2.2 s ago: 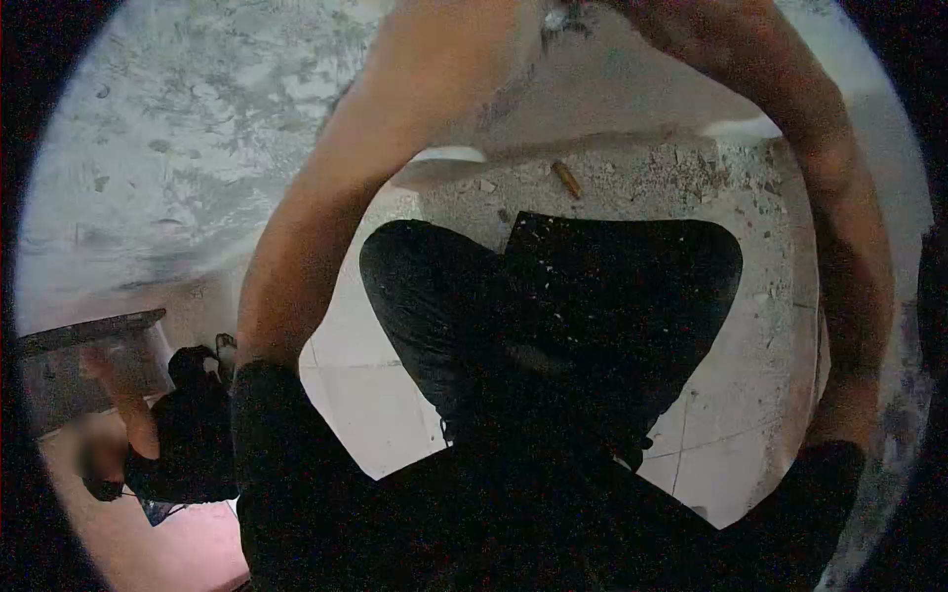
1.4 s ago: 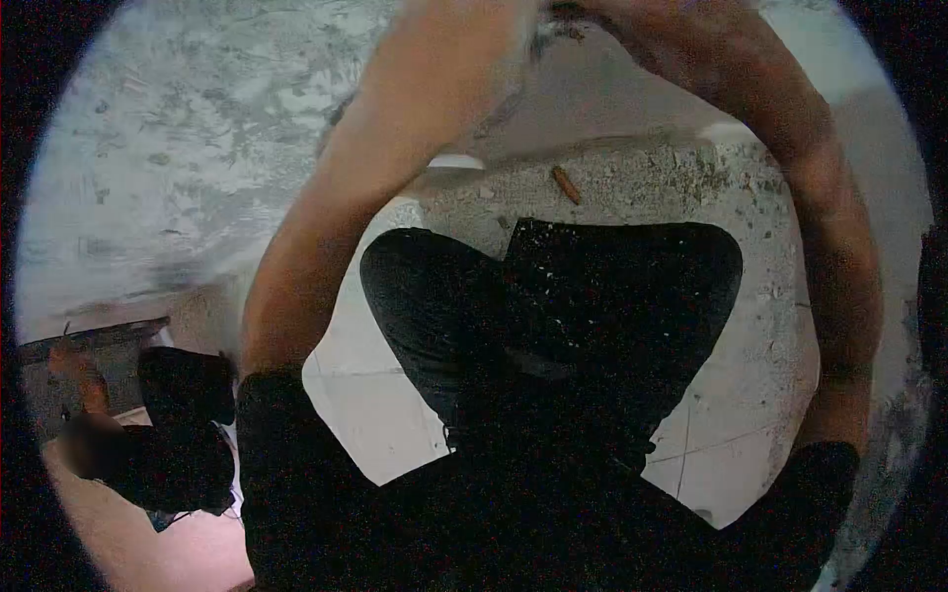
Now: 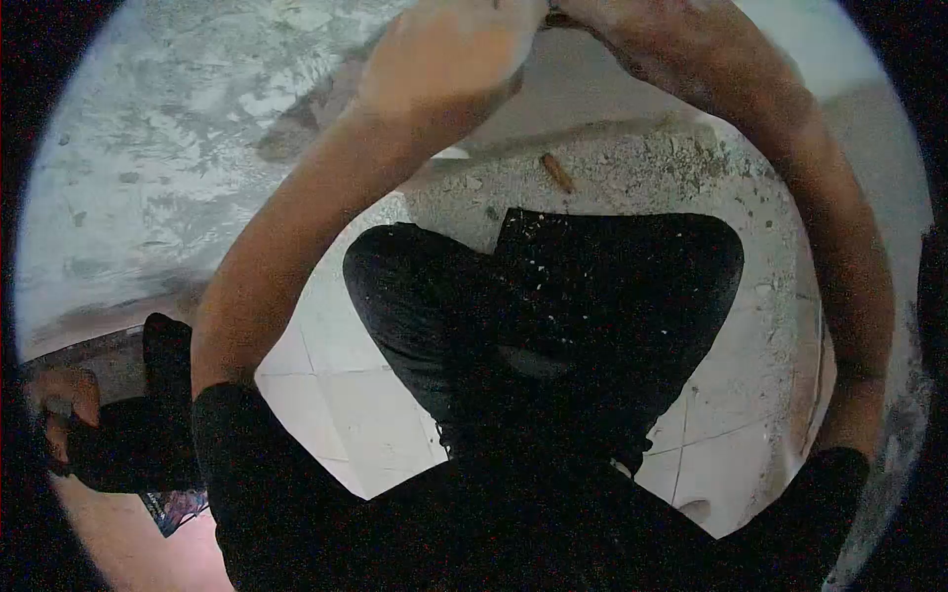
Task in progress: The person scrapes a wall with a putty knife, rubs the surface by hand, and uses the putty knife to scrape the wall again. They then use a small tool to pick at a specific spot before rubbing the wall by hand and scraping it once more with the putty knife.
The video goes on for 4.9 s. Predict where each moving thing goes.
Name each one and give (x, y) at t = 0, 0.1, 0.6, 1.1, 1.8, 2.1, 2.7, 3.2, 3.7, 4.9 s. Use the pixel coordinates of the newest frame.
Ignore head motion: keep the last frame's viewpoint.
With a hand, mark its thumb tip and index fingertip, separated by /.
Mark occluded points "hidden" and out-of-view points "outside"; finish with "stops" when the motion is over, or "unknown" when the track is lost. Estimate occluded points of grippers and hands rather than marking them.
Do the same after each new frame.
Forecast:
metal putty knife blade: (554, 15) (552, 20) (543, 50) (521, 72) (517, 63) (519, 46) (522, 47) (517, 41) (534, 232) (521, 102)
left hand: (494, 32)/(487, 14) (498, 37)/(491, 18) (498, 57)/(496, 40) (487, 94)/(490, 78) (448, 112)/(454, 81) (476, 76)/(477, 55) (481, 72)/(481, 61) (472, 80)/(476, 65) (493, 253)/(511, 214) (513, 103)/(509, 124)
right hand: (617, 48)/(594, 24) (610, 38)/(585, 7) (615, 48)/(564, 23) (558, 78)/(543, 56) (576, 75)/(540, 48) (578, 67)/(537, 39) (578, 64)/(537, 46) (585, 62)/(537, 43) (557, 230)/(556, 218) (532, 115)/(536, 116)

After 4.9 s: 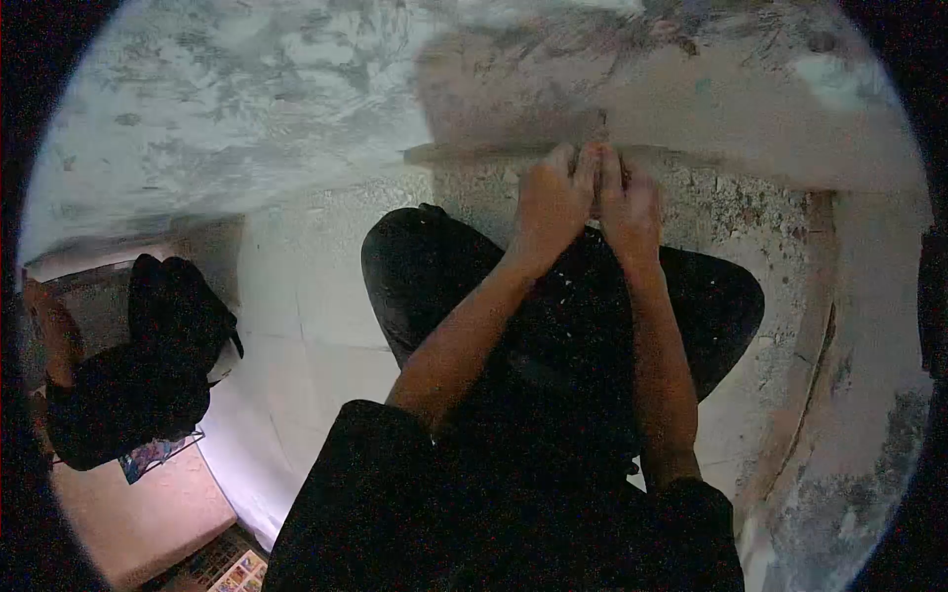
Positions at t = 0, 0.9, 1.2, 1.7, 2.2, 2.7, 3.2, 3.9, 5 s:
metal putty knife blade: (600, 141) (621, 108) (617, 135) (598, 166) (587, 145) (583, 152) (583, 150) (578, 142) (579, 137)
left hand: (597, 144)/(583, 159) (611, 133)/(597, 146) (608, 157)/(596, 170) (592, 194)/(580, 172) (581, 164)/(567, 176) (591, 168)/(566, 162) (588, 150)/(568, 171) (580, 160)/(560, 169) (571, 163)/(563, 132)
right hand: (607, 157)/(607, 154) (612, 153)/(623, 130) (614, 168)/(620, 155) (598, 194)/(605, 177) (596, 163)/(596, 143) (596, 183)/(589, 154) (594, 177)/(591, 151) (589, 178)/(585, 154) (590, 170)/(587, 143)

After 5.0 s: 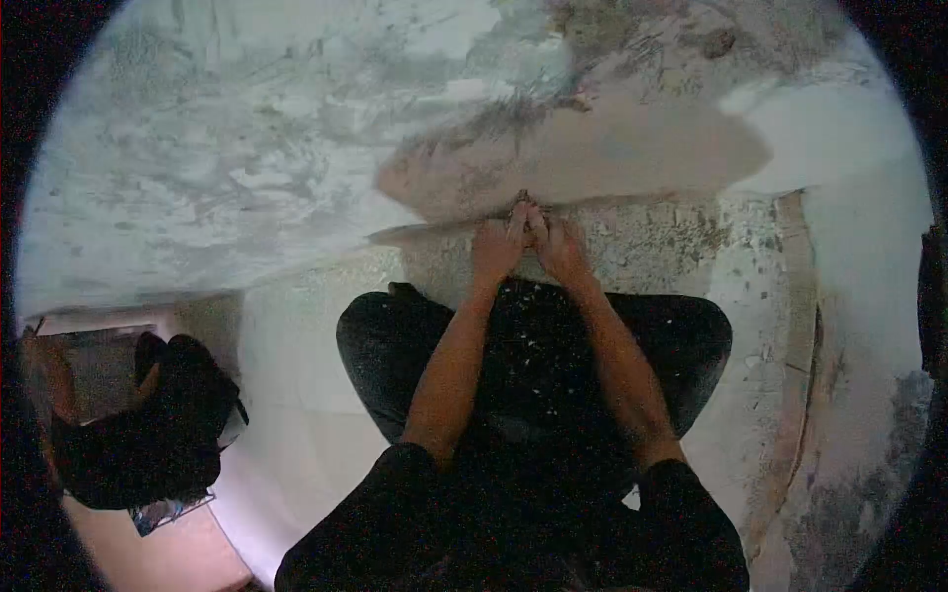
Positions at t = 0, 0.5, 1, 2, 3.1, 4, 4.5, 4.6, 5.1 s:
metal putty knife blade: (524, 204) (536, 201) (537, 197) (533, 194) (429, 377) (377, 468) (389, 460) (391, 455) (451, 362)
orange wooden tool handle: hidden hidden hidden hidden (494, 348) (494, 348) (494, 348) (494, 348) (553, 249)
left hand: (521, 231)/(510, 201) (540, 222)/(525, 208) (530, 222)/(524, 197) (533, 207)/(529, 190) (376, 374)/(432, 380) (314, 486)/(415, 457) (321, 469)/(413, 453) (322, 466)/(413, 448) (433, 353)/(444, 377)
right hand: (539, 235)/(531, 210) (558, 232)/(548, 202) (556, 228)/(549, 201) (555, 217)/(541, 189) (478, 495)/(511, 465) (506, 555)/(551, 512) (520, 535)/(530, 500) (527, 529)/(533, 492) (549, 263)/(562, 248)

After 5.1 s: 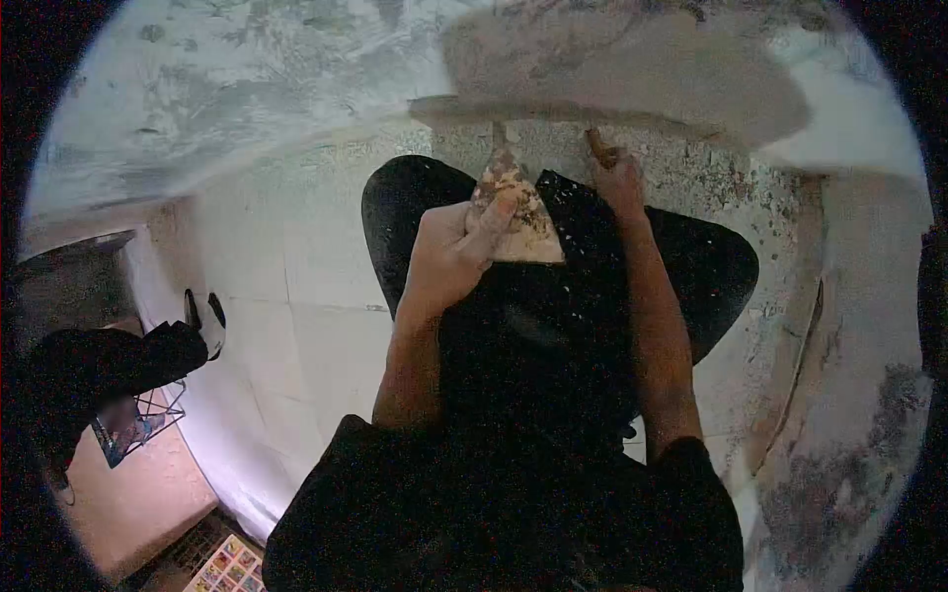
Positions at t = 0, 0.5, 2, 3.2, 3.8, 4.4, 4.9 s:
metal putty knife blade: (518, 216) (503, 218) (598, 338) (605, 133) (652, 81) (680, 71) (703, 72)
orange wooden tool handle: (600, 148) (663, 167) (676, 238) hidden hidden hidden hidden
left hand: (505, 198)/(500, 238) (498, 208)/(489, 229) (618, 330)/(562, 336) (516, 127)/(495, 119) (511, 124)/(492, 126) (512, 121)/(495, 119) (560, 119)/(539, 111)
right hand: (595, 160)/(609, 150) (663, 163)/(666, 154) (678, 218)/(681, 176) (553, 218)/(569, 224) (713, 25)/(718, 68) (802, 53)/(788, 97) (820, 68)/(805, 116)

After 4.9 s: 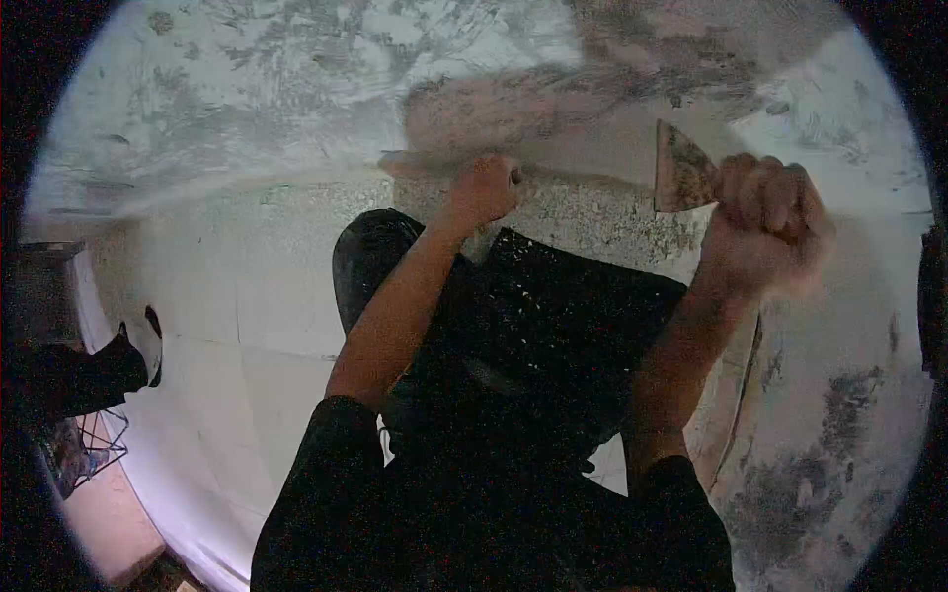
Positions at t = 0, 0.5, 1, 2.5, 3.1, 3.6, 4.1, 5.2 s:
metal putty knife blade: (681, 169) (654, 164) (672, 153) (665, 164) (629, 174) (598, 170) (615, 174) (610, 167)
right hand: (779, 167)/(759, 205) (747, 142)/(724, 167) (787, 141)/(762, 180) (767, 191)/(722, 206) (732, 197)/(704, 220) (654, 167)/(644, 185) (673, 185)/(652, 192) (669, 184)/(646, 206)

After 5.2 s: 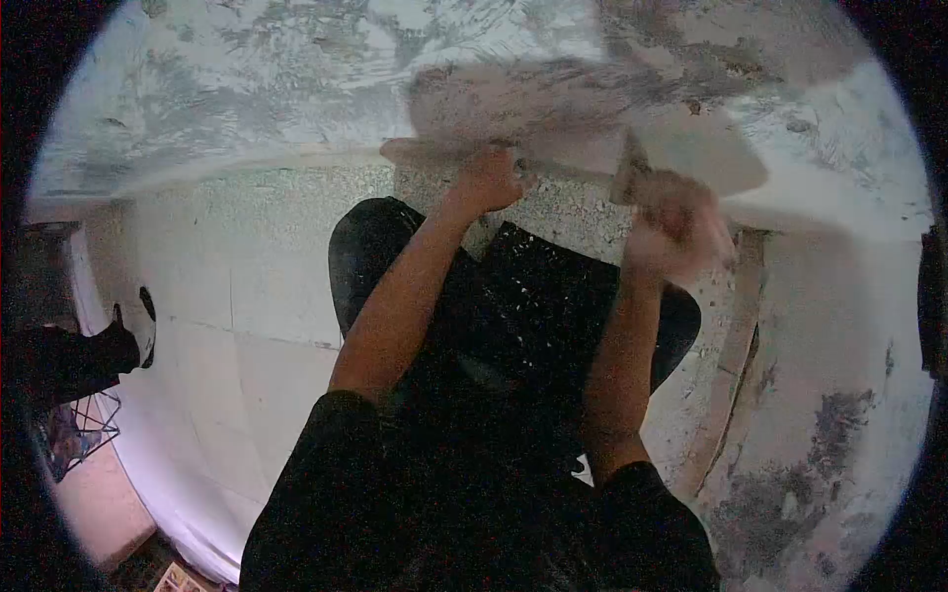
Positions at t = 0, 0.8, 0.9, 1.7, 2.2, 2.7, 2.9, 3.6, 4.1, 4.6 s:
metal putty knife blade: (628, 170) (642, 181) (601, 175) (615, 168) (608, 178) (629, 168) (607, 161) (611, 164) (595, 167) (575, 160)
left hand: (533, 182)/(516, 166) (526, 173)/(509, 150) (529, 184)/(511, 162) (508, 172)/(507, 152) (514, 174)/(514, 152) (499, 173)/(499, 154) (507, 158)/(500, 140) (486, 165)/(478, 153) stops
right hand: (688, 194)/(662, 213) (723, 212)/(693, 228) (691, 182)/(666, 204) (730, 210)/(686, 215) (671, 200)/(638, 215) (663, 203)/(649, 232) (644, 177)/(629, 204) (641, 185)/(621, 208) (652, 207)/(622, 225) (584, 175)/(585, 158)

